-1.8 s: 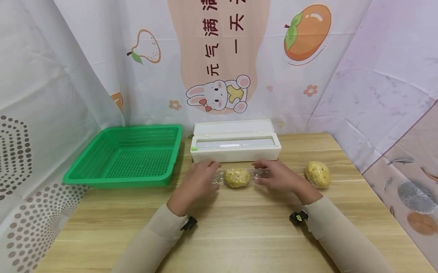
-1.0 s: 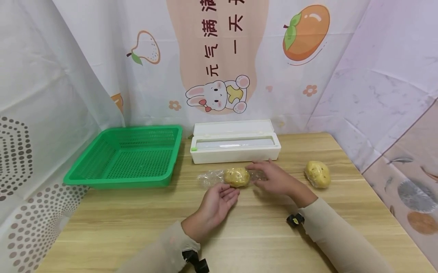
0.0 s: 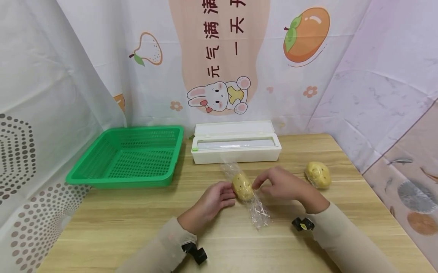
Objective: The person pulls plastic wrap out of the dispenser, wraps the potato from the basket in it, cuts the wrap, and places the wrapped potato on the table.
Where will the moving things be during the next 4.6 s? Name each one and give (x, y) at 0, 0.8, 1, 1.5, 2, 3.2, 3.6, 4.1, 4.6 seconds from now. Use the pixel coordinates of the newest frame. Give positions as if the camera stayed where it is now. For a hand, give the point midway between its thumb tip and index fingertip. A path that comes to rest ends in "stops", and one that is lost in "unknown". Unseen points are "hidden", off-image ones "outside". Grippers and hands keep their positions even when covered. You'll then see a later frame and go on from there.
yellow potato in plastic wrap: (242, 187) (240, 198) stops
left hand: (231, 187) (230, 196) (230, 200) (223, 207) (226, 210) (233, 215) (234, 208) (234, 201) (233, 198)
right hand: (257, 191) (254, 207) (253, 206) (254, 209) (247, 210) (238, 209) (239, 209) (241, 205) (243, 202)

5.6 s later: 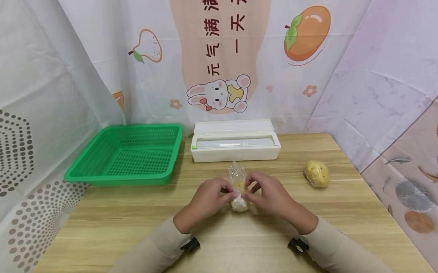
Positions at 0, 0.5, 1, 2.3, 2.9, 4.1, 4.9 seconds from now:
right hand: (243, 193) (240, 197) (240, 197) (239, 202) (240, 203) (250, 198) (251, 199)

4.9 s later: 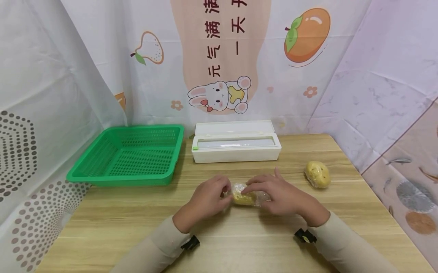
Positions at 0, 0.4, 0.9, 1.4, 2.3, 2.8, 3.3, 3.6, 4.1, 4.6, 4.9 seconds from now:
right hand: (252, 199) (251, 197) (250, 192) (249, 198) (241, 202) stops

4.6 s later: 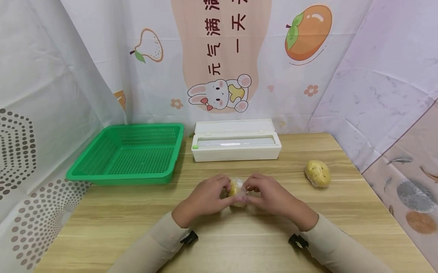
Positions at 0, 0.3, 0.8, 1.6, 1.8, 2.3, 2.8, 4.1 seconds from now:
left hand: (233, 198) (234, 193) (235, 193) (235, 192) (236, 188) (232, 188) (230, 195) (232, 188)
right hand: (240, 199) (240, 199) (240, 199) (240, 190) (239, 189) (237, 189) (238, 191) (241, 184)

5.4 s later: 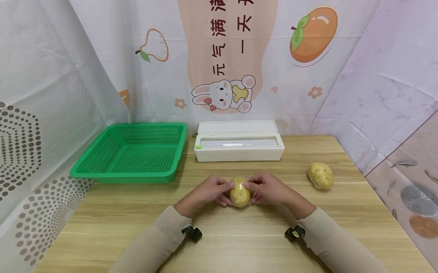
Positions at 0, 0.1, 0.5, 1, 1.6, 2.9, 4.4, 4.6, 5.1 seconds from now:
yellow potato in plastic wrap: (240, 193) (240, 193) (239, 192) (239, 190) (240, 191) (264, 185) (295, 176) (299, 176) (302, 173)
left hand: (234, 190) (234, 188) (232, 184) (233, 183) (235, 184) (260, 179) (291, 171) (295, 171) (298, 169)
right hand: (243, 188) (243, 188) (243, 186) (252, 180) (307, 157) (323, 168) (322, 165) stops

